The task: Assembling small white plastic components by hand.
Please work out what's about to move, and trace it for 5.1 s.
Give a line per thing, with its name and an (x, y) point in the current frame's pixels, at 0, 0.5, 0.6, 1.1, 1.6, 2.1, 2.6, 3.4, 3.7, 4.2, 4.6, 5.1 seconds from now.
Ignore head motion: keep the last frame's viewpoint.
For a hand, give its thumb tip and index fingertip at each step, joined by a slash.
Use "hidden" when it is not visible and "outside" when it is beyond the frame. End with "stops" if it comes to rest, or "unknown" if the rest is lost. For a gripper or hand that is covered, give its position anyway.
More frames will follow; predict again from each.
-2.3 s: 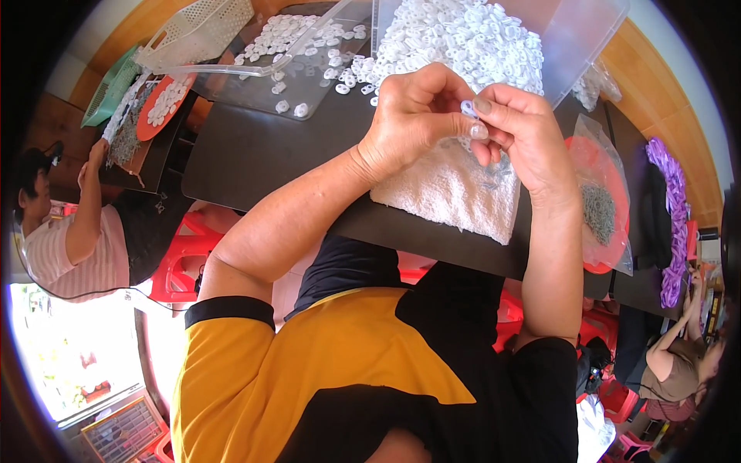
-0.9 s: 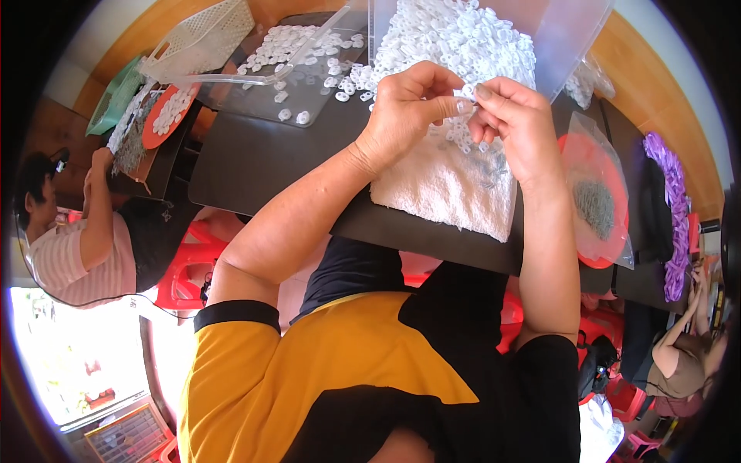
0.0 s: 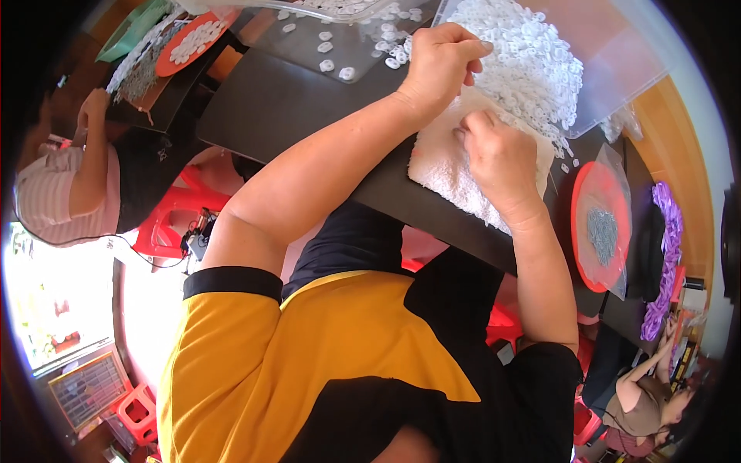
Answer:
white oval plastic component: hidden hidden hidden (497, 116) (523, 110) (526, 83) hidden hidden hidden hidden hidden hidden
left hand: (488, 49)/(482, 58) (496, 56)/(494, 68) (491, 55)/(490, 67) (497, 81)/(501, 81) (519, 123)/(521, 104) (524, 88)/(517, 70) (421, 23)/(423, 10) (505, 97)/(496, 104) (519, 87)/(512, 103) (486, 126)/(487, 117) (512, 106)/(505, 112) (509, 89)/(506, 96)
right hand: (465, 132)/(470, 130) (470, 136)/(466, 133) (469, 136)/(464, 133) (510, 111)/(503, 121) (537, 105)/(527, 114) (549, 96)/(532, 105) (553, 98)/(541, 105) (525, 106)/(518, 96) (528, 102)/(525, 94) (551, 97)/(545, 100) (533, 97)/(531, 102) (522, 96)/(519, 98)

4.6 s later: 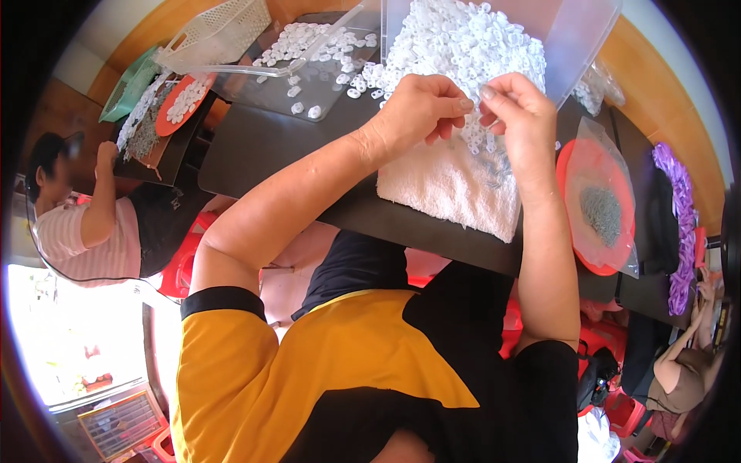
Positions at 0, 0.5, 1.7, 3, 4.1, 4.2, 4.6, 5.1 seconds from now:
left hand: (468, 104)/(464, 113) (458, 89)/(459, 96) (452, 95)/(448, 97) (449, 105)/(448, 102) (487, 162)/(481, 153) (487, 163)/(482, 153) (471, 126)/(469, 109) (412, 54)/(403, 50)
right hand: (484, 89)/(485, 95) (471, 92)/(471, 95) (470, 93)/(465, 97) (461, 107)/(461, 107) (412, 110)/(407, 103) (413, 111)/(407, 105) (409, 110)/(409, 100) (376, 91)/(375, 74)

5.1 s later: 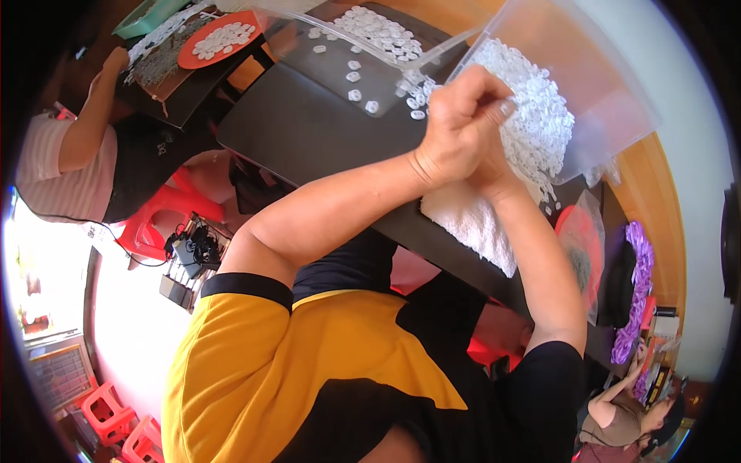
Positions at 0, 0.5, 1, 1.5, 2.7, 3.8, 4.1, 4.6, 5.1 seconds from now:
white oval plastic component: (462, 143) (483, 153) (489, 153) (495, 153) (497, 161) (515, 157) stops
left hand: (508, 106)/(504, 100) (492, 115)/(493, 117) (479, 114)/(485, 119) (483, 120)/(489, 127) (486, 122)/(491, 127) (490, 131)/(494, 138) (504, 139)/(503, 139) (507, 151)/(504, 149) (513, 154)/(511, 150)
right hand: (446, 114)/(451, 99) (489, 154)/(492, 144) (471, 168)/(472, 158) (502, 153)/(495, 149) (504, 162)/(500, 150) (470, 170)/(474, 162) (526, 157)/(523, 147) stops

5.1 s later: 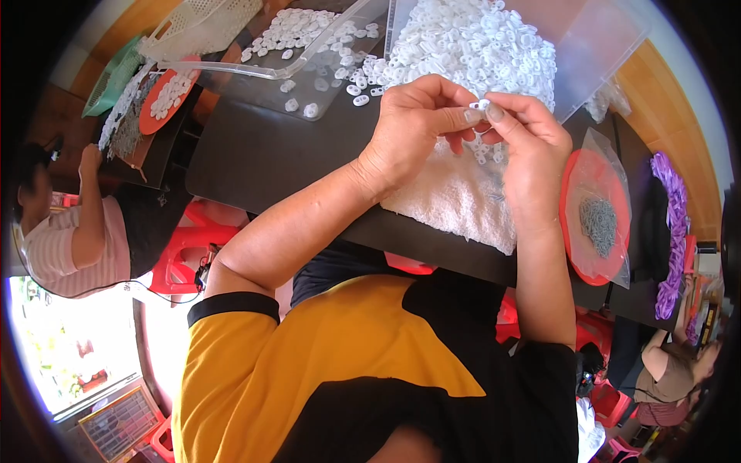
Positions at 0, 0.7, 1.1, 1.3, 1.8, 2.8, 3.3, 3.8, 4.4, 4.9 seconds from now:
white oval plastic component: (480, 106) (483, 124) (478, 131) (477, 134) hidden hidden hidden hidden hidden hidden
left hand: (474, 112)/(472, 106) (486, 149)/(479, 116) (488, 157)/(473, 125) (491, 161)/(473, 132) (355, 5)/outside (387, 113)/(381, 105) (446, 137)/(447, 127) (449, 132)/(446, 134) (470, 264)/(457, 261) outside
right hand: (494, 107)/(488, 97) (502, 112)/(490, 119) (488, 123)/(482, 142) (488, 125)/(482, 148) (525, 96)/(510, 109) (471, 137)/(459, 137) (478, 130)/(475, 133) (474, 135)/(465, 117) (496, 117)/(494, 111) (510, 105)/(506, 101)

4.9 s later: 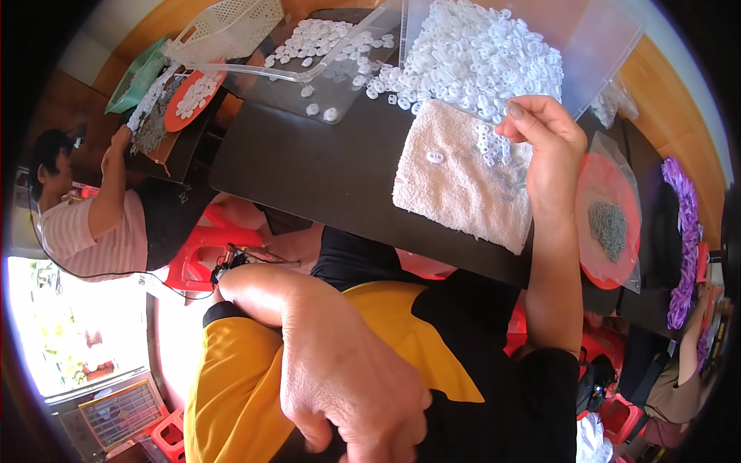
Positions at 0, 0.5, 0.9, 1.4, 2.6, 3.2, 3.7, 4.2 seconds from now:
small white square plastic insert: hidden hidden hidden hidden (497, 122) (484, 113) (482, 112) (479, 109)
left hand: (312, 460)/outside outside outside (485, 197)/(494, 191) (493, 116)/(490, 115) (482, 113)/(482, 108) (480, 111)/(482, 107) (472, 108)/(475, 103)
right hand: (514, 107)/(510, 104) (514, 106)/(508, 102) (517, 106)/(512, 103) (526, 105)/(522, 103) (505, 107)/(503, 105) (493, 112)/(494, 109) (491, 113)/(491, 109) (489, 112)/(486, 111)

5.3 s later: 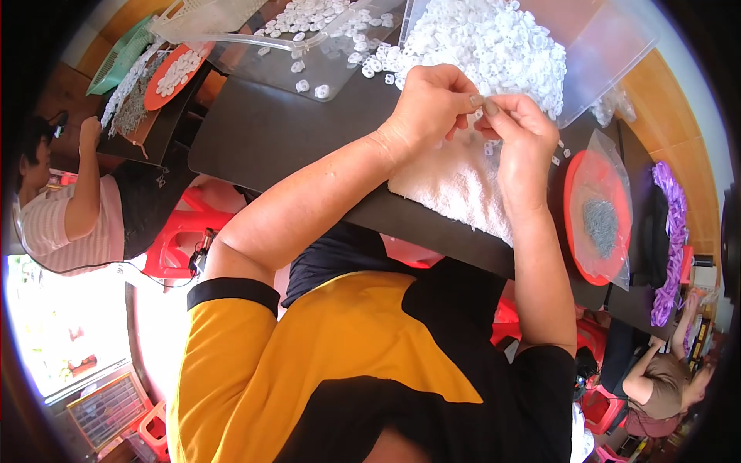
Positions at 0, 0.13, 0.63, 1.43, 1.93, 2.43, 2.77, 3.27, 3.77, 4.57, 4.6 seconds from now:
white oval plastic component: hidden hidden hidden hidden hidden (439, 142) (437, 143) (464, 123) (491, 105) (502, 97) (501, 96)
left hand: (478, 99)/(474, 105) (478, 93)/(473, 99) (454, 56)/(451, 62) (455, 64)/(455, 72) (449, 62)/(454, 69) (449, 59)/(452, 66) (451, 62)/(453, 70) (451, 63)/(454, 71) (463, 77)/(460, 81) (481, 94)/(477, 97) (481, 94)/(477, 97)
right hand: (490, 100)/(487, 102) (489, 95)/(483, 96) (447, 135)/(447, 131) (452, 137)/(445, 131) (446, 141)/(444, 137) (466, 135)/(451, 126) (451, 143)/(446, 137) (458, 146)/(453, 143) (491, 111)/(492, 105) (507, 99)/(504, 93) (507, 99)/(504, 93)

